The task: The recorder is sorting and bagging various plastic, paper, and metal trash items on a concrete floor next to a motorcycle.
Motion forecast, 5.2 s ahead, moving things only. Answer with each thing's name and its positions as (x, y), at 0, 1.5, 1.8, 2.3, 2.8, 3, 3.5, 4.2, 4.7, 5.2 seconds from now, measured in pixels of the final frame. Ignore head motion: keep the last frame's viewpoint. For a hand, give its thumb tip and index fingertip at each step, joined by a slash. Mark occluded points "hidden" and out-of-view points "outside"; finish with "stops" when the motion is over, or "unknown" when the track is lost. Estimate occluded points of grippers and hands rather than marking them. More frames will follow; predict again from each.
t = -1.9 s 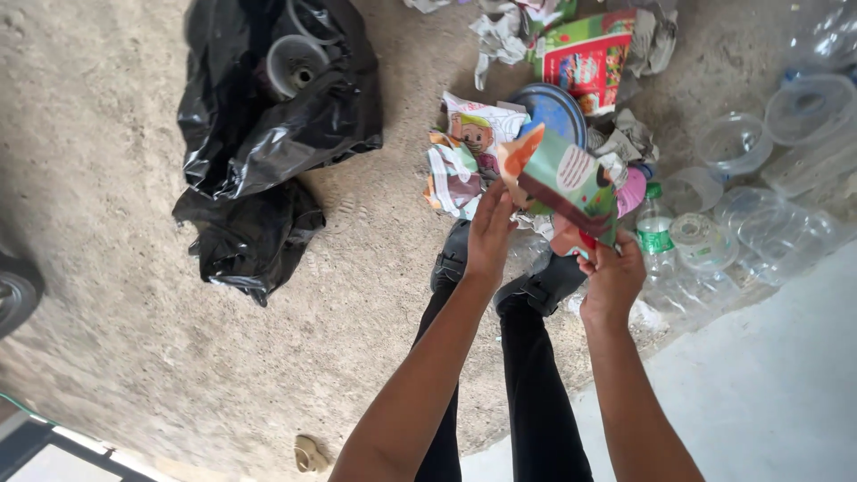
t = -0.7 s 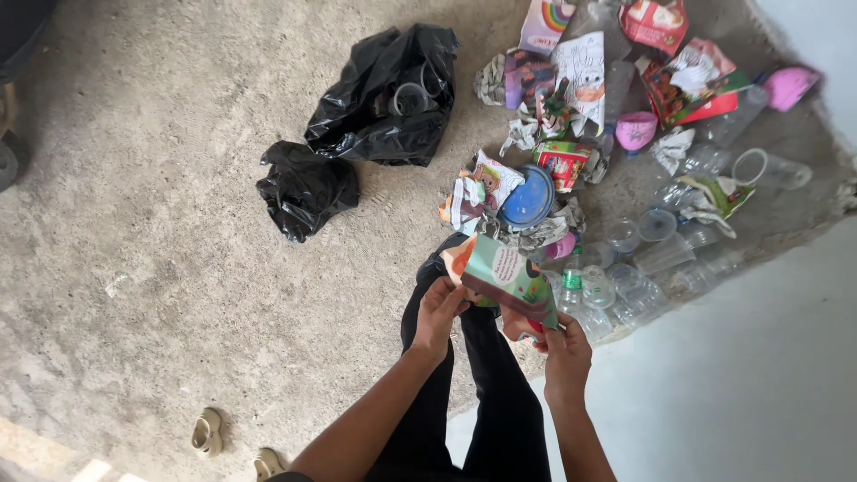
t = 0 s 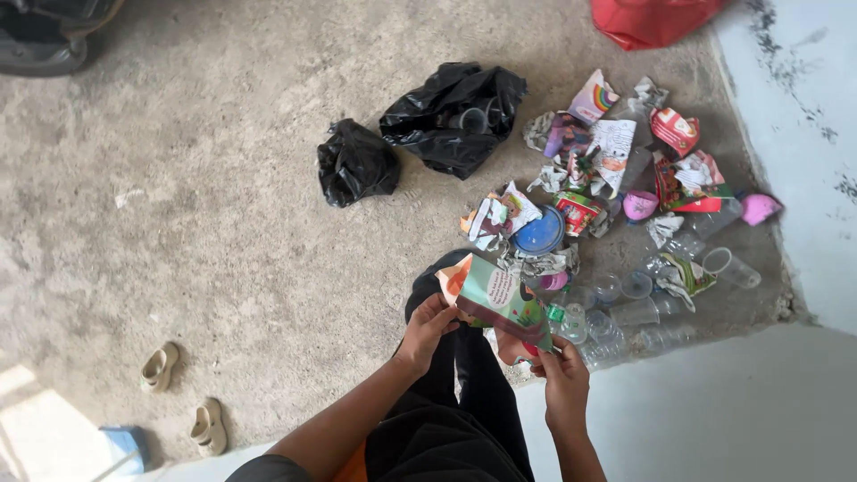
mint green storybook page: (498, 304) (336, 300) (341, 289) (336, 267) (344, 231) (341, 211) (362, 198) (358, 196) (347, 187) (347, 187)
small black trash bag: (358, 163) (358, 163) (358, 163) (358, 163) (358, 163) (358, 163) (356, 185) (374, 190) (365, 187) (381, 184)
left hand: (455, 305)/(460, 304) (306, 309)/(311, 308) (312, 302)/(316, 302) (308, 282)/(312, 280) (305, 244)/(313, 241) (307, 221)/(312, 218) (344, 212)/(343, 205) (351, 215)/(343, 207) (340, 216)/(345, 208) (336, 221)/(333, 210)
right hand: (543, 349)/(543, 336) (360, 321)/(364, 322) (369, 308)/(372, 311) (368, 276)/(371, 276) (364, 247)/(368, 246) (357, 229)/(363, 229) (380, 211)/(382, 212) (378, 204)/(377, 205) (358, 203)/(363, 194) (385, 191)/(383, 161)

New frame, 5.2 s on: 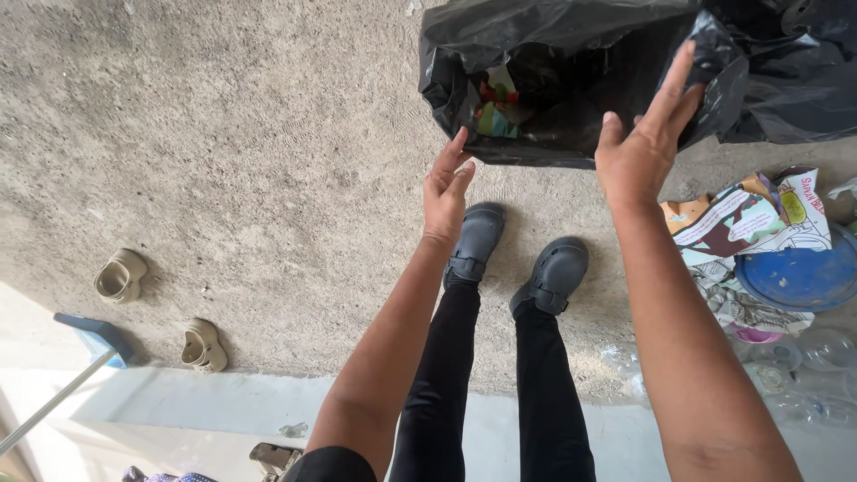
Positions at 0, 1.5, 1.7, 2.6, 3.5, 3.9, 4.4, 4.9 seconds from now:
multicolored illustrated storybook page: (724, 222) (724, 222) (724, 222) (724, 222) (724, 222) (724, 222) (734, 226) (771, 230)
small black trash bag: (576, 80) (537, 36) stops
left hand: (472, 163)/(464, 130) (570, 217)/(561, 173) (609, 255)/(603, 209) (729, 394)/(750, 356) (732, 299)/(730, 274) (734, 239)/(723, 218) (712, 210)/(693, 191) (751, 239)/(730, 209)
right hand: (612, 122)/(685, 56) (628, 255)/(667, 221) (661, 305)/(697, 277) (712, 397)/(740, 383) (768, 354)/(793, 346) (750, 278)/(765, 268) (738, 246)/(762, 236) (763, 246)/(773, 239)

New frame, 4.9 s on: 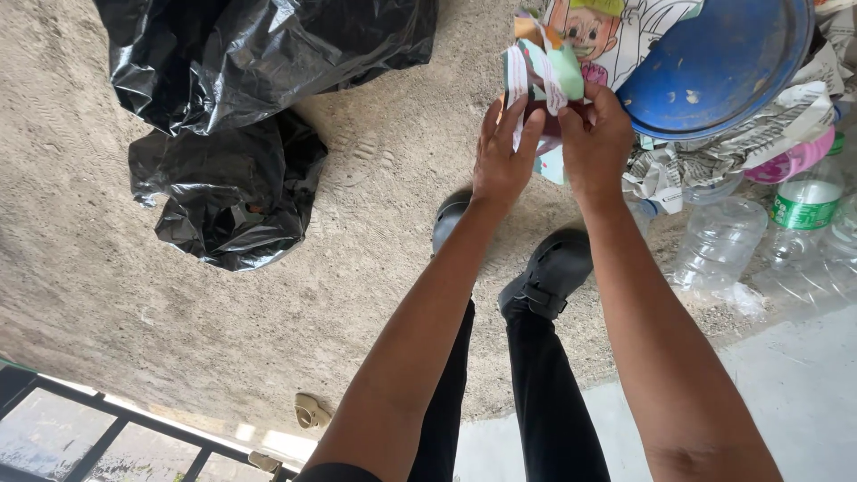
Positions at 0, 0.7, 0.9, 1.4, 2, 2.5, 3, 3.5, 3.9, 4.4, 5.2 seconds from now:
multicolored illustrated storybook page: (542, 91) (481, 87) (478, 95) (448, 134) (394, 182) (155, 285) outside outside outside outside outside
left hand: (539, 119)/(520, 99) (457, 101)/(460, 100) (444, 112)/(453, 108) (401, 160)/(411, 145) (340, 224)/(353, 211) (119, 359)/(135, 325) outside outside outside outside (147, 296)/(172, 272)
right hand: (561, 110)/(567, 90) (499, 149)/(511, 107) (505, 138)/(536, 92) (494, 178)/(496, 164) (466, 229)/(465, 207) (309, 332)/(333, 269) outside outside outside outside (96, 327)/(130, 298)

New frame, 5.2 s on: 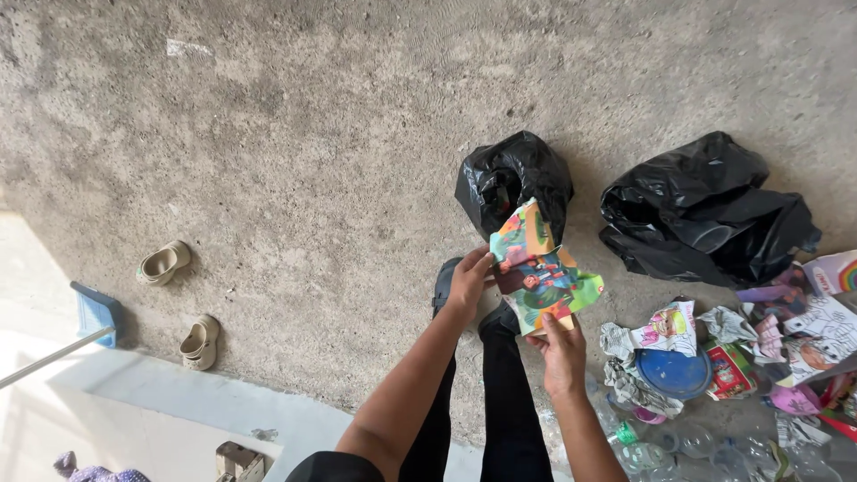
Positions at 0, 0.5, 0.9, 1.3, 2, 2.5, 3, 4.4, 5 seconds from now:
multicolored illustrated storybook page: (541, 269) (540, 239) (526, 229) (533, 222) (529, 198) stops
small black trash bag: (514, 185) (514, 185) (513, 185) (521, 191) (529, 196) (528, 197) (520, 186) stops
left hand: (489, 256)/(493, 247) (488, 224)/(490, 218) (490, 219)/(489, 213) (478, 220)/(474, 211) (459, 220)/(467, 211) (484, 226)/(484, 211) (500, 237)/(494, 216) (619, 379)/(628, 347) (654, 450)/(662, 418)
right hand: (547, 315)/(546, 304) (544, 276)/(546, 269) (530, 261)/(534, 256) (547, 252)/(554, 242) (536, 225)/(561, 195) (545, 232)/(563, 200) (543, 242)/(561, 216) (598, 398)/(633, 398) (634, 449)/(667, 452)

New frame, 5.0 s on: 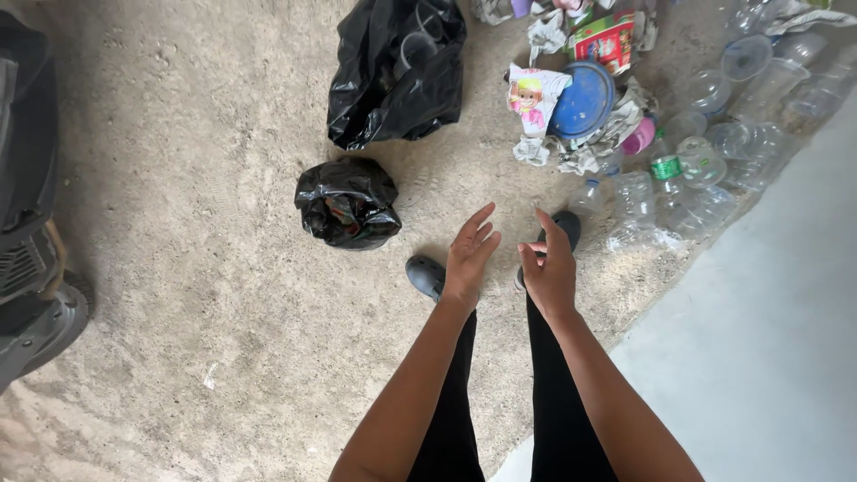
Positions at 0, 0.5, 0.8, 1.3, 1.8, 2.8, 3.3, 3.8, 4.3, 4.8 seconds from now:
crumpled newspaper sheet: (609, 135) (609, 135) (609, 135) (609, 135) (609, 135) (610, 168) (628, 176) (669, 181) (681, 184) (656, 212)
left hand: (500, 235)/(493, 206) (647, 217)/(632, 185) (672, 216)/(653, 188) (616, 172)/(607, 154) (591, 180)/(587, 168) (589, 193)/(586, 185) (601, 189)/(582, 174) (645, 195)/(630, 175) (648, 194)/(636, 184) (636, 222)/(623, 212)
right hand: (521, 245)/(540, 212) (648, 220)/(675, 182) (682, 205)/(706, 170) (672, 188)/(694, 166) (629, 184)/(641, 174) (606, 170)/(613, 171) (628, 191)/(626, 187) (655, 194)/(652, 193) (676, 195)/(703, 171) (651, 218)/(662, 193)

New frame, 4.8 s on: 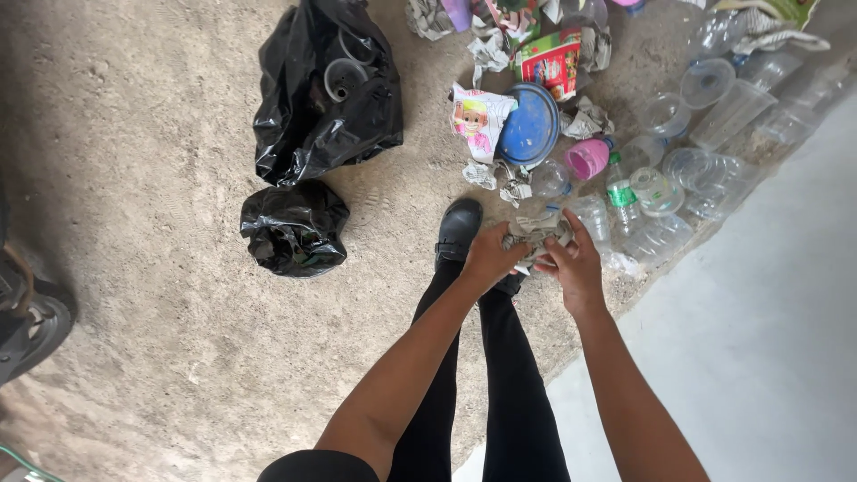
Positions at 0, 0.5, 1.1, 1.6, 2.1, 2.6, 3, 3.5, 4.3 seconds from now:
crumpled newspaper sheet: (538, 238) (478, 237) (375, 209) (316, 246) (250, 287) (236, 279) (252, 254) (257, 248) (279, 237)
left hand: (531, 246)/(524, 234) (483, 240)/(479, 224) (389, 218)/(401, 209) (320, 251)/(337, 241) (252, 297)/(273, 283) (249, 300)/(261, 292) (276, 278)/(282, 273) (295, 267)/(294, 267) (284, 276)/(273, 278)
right hand: (547, 241)/(566, 211) (498, 243)/(529, 204) (413, 213)/(432, 170) (354, 244)/(367, 205) (288, 279)/(294, 240) (262, 275)/(260, 238) (272, 252)/(261, 221) (272, 246)/(249, 225) (305, 224)/(268, 214)

